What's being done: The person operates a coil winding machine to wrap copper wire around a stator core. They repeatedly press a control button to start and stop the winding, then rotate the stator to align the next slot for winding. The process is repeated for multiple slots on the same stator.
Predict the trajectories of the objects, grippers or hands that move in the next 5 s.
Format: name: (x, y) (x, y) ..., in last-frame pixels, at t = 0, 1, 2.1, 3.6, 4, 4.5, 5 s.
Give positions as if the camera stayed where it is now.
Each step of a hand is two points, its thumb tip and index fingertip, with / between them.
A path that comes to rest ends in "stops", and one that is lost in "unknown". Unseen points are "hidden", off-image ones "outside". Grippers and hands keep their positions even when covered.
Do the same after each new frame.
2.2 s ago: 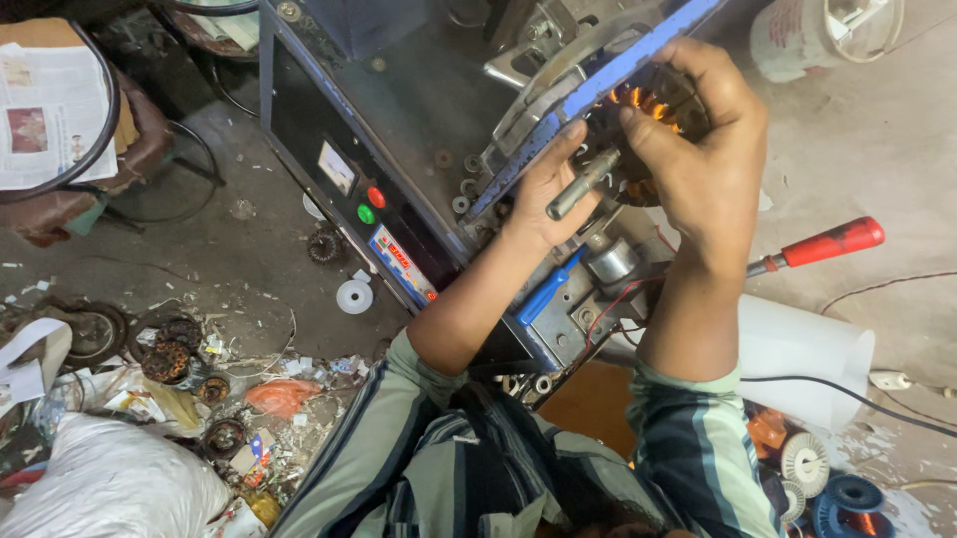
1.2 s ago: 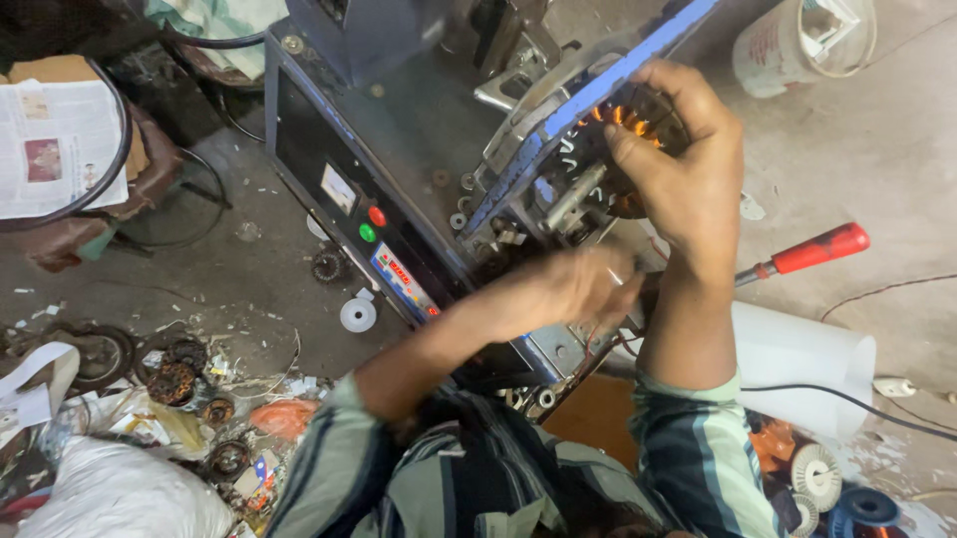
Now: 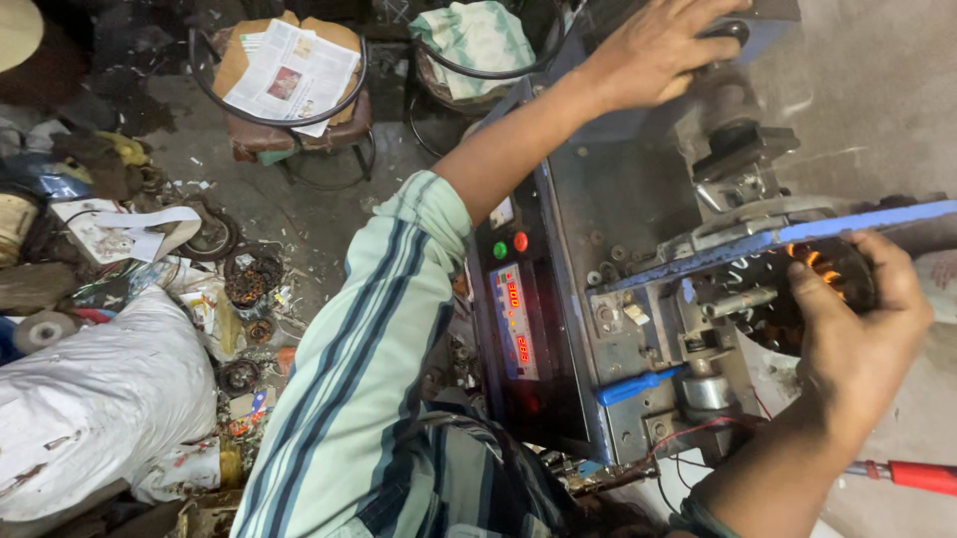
stator core with copper coils and shaft: (800, 293) (801, 288) (783, 307) (791, 295) (764, 327) (756, 341) (785, 333)
metal rotating winding arm with counterweight: (736, 134) (741, 130) (735, 167) (735, 167) hidden hidden hidden
left hand: (688, 72)/(729, 48) (679, 71)/(739, 41) (834, 75)/(854, 29) (742, 314)/(737, 252) (725, 319)/(749, 292) (733, 321)/(737, 313) (734, 328)/(734, 277)
right hand: (798, 270)/(839, 241) (801, 271)/(849, 240) (795, 282)/(837, 251) (791, 284)/(836, 244) (772, 333)/(826, 318) (746, 351)/(793, 334) (789, 333)/(839, 311)

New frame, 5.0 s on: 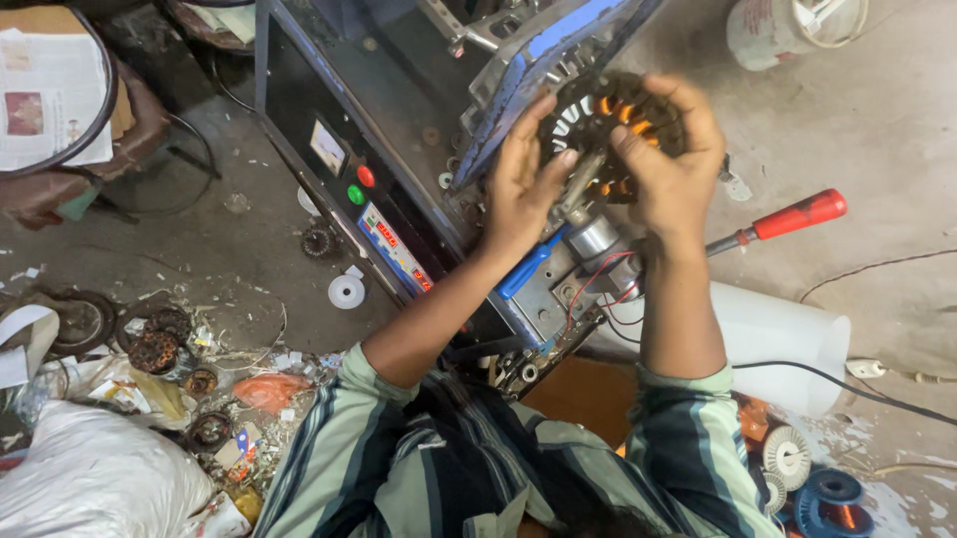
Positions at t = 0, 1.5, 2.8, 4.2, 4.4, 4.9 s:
left hand: (568, 158)/(545, 103) (433, 59)/(438, 35) (340, 210)/(328, 194) (553, 116)/(577, 98) (554, 111)/(575, 92) (557, 127)/(582, 117)
right hand: (617, 136)/(649, 87) (604, 106)/(624, 56) (610, 109)/(631, 55) (603, 101)/(628, 50) (600, 101)/(623, 48) (607, 113)/(633, 58)

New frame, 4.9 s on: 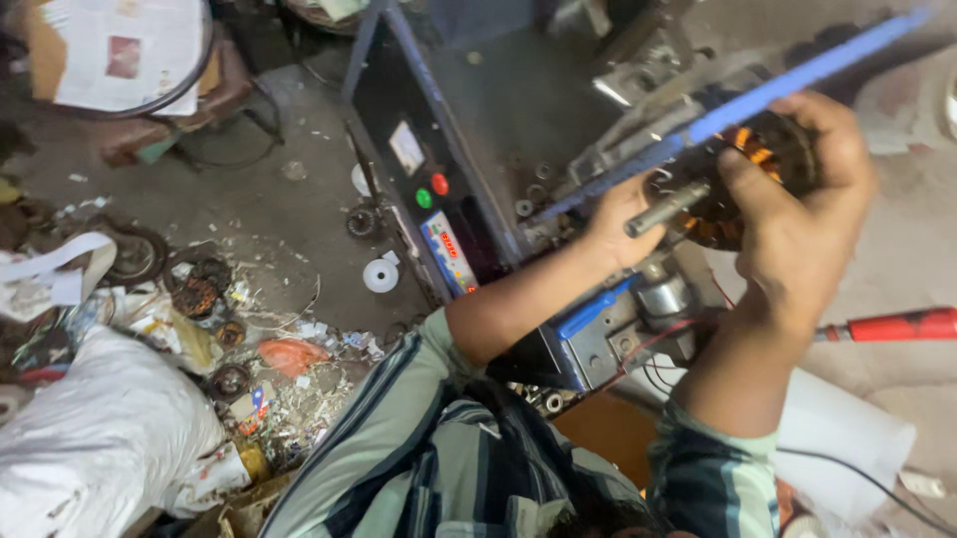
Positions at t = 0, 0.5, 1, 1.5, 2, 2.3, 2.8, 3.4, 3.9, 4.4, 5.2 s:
left hand: (652, 161)/(679, 156) (682, 169)/(688, 158) (660, 162)/(691, 152) (668, 161)/(690, 146) (655, 155)/(680, 143) (680, 190)/(690, 159) (674, 151)/(696, 146) (678, 156)/(700, 151) (676, 143)/(701, 139) (685, 153)/(706, 143) (682, 146)/(702, 140)
right hand: (732, 164)/(776, 117) (735, 155)/(781, 113) (723, 157)/(766, 110) (729, 158)/(773, 110) (730, 159)/(773, 118) (730, 160)/(777, 105) (717, 166)/(767, 111) (717, 169)/(762, 120) (720, 165)/(758, 120) (723, 160)/(754, 113) (718, 162)/(767, 114)

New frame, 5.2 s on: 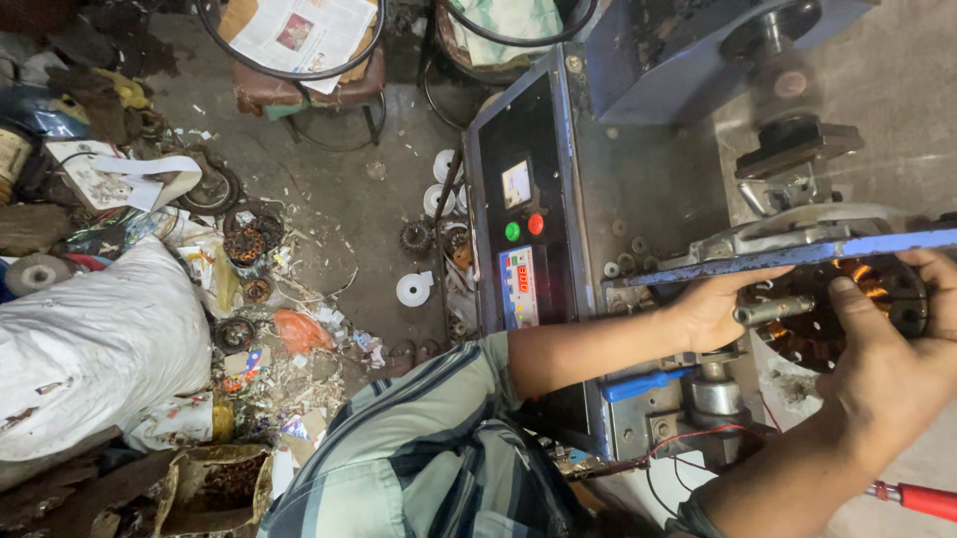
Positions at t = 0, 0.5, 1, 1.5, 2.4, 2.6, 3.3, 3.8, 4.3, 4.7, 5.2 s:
metal rotating winding arm with counterweight: (792, 131) (792, 131) (792, 131) (792, 131) (792, 131) (792, 131) (792, 131) (792, 131) (792, 131) (792, 131) (807, 150)
left hand: (776, 268)/(794, 270) (781, 268)/(796, 268) (774, 270)/(791, 276) (772, 271)/(790, 273) (742, 282)/(766, 285) (751, 282)/(773, 279) (757, 284)/(785, 288) (763, 277)/(789, 272) (777, 288)/(818, 311) (531, 179)/(539, 167) (715, 80)/(794, 35)

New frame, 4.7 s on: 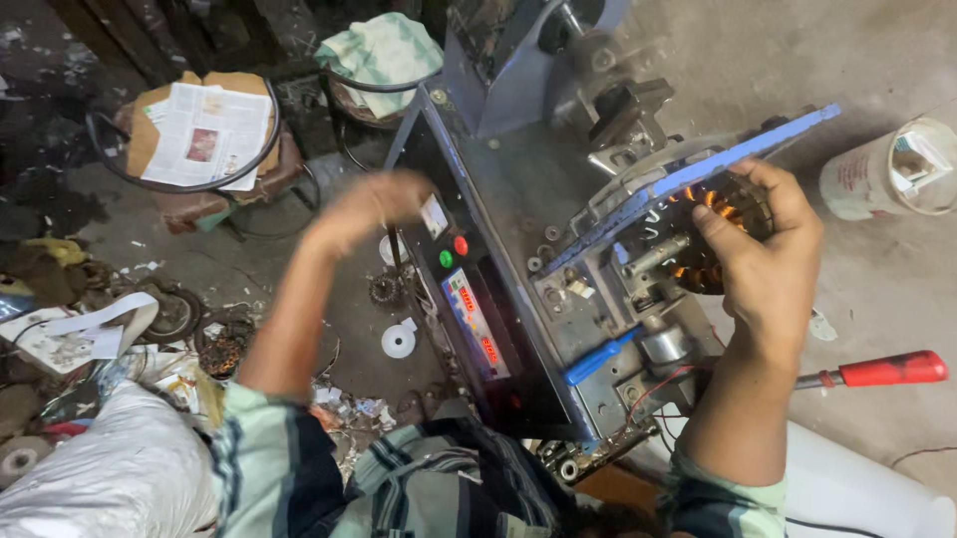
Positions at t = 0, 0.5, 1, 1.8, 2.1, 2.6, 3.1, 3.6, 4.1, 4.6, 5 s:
stator core with copper coils and shaft: (706, 232) (703, 223) (704, 218) (704, 222) (696, 214) (694, 219) (695, 234) (676, 257) (697, 256) (677, 263) (681, 272)
metal rotating winding arm with counterweight: (621, 102) (627, 97) (626, 81) (636, 123) stops
left hand: (415, 207)/(426, 191) (529, 64)/(571, 4) (560, 29)/(593, 3) (563, 144)/(546, 107) (648, 273)/(622, 206) (669, 251)/(637, 185) (671, 271)/(653, 203) (638, 259)/(665, 227) (674, 238)/(686, 194) (675, 234)/(692, 206) (671, 216)/(695, 207)
right hand: (700, 213)/(733, 172) (700, 205)/(732, 165) (701, 202)/(730, 160) (706, 204)/(735, 161) (698, 193)/(724, 149) (691, 204)/(723, 162) (698, 225)/(722, 178) (684, 260)/(725, 225) (699, 255)/(727, 229) (684, 260)/(712, 238) (688, 271)/(720, 248)

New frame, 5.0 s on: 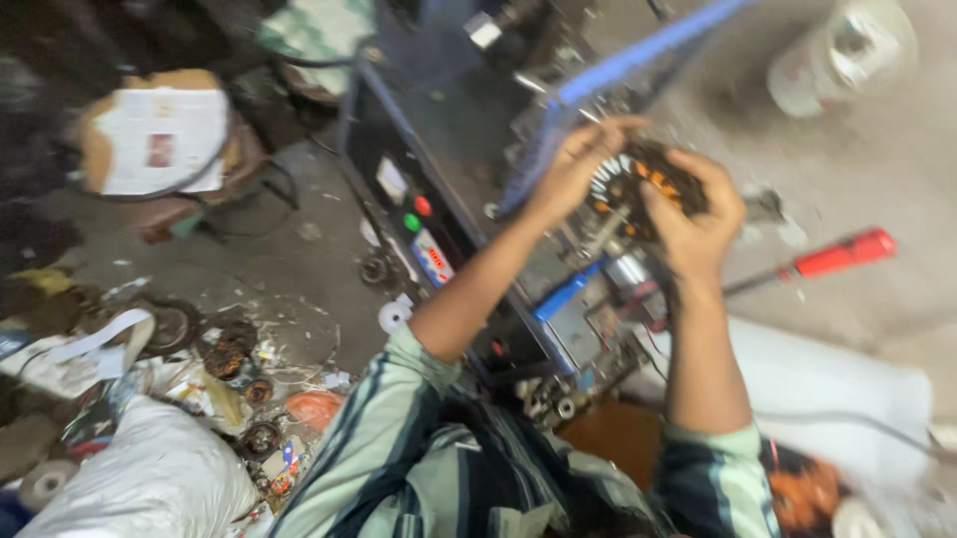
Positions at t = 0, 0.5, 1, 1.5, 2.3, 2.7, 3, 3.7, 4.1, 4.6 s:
stator core with copper coils and shaft: (640, 191) (648, 194) (658, 188) (655, 190) (651, 162) (638, 157) (644, 158) (654, 157) stops
left hand: (620, 134)/(644, 122) (641, 159)/(651, 139) (653, 152)/(663, 128) (654, 179)/(662, 133) (630, 148)/(637, 128) (617, 144)/(616, 117) (618, 149)/(627, 132) (623, 146)/(632, 134) (627, 144)/(639, 132) (563, 247)/(583, 241)
right hand: (646, 188)/(673, 158) (653, 191)/(678, 159) (661, 185)/(690, 153) (660, 189)/(683, 162) (653, 149)/(671, 105) (637, 144)/(650, 94) (636, 143)/(650, 93) (639, 140)/(662, 87) (639, 135)/(663, 84) (645, 133)/(671, 83)

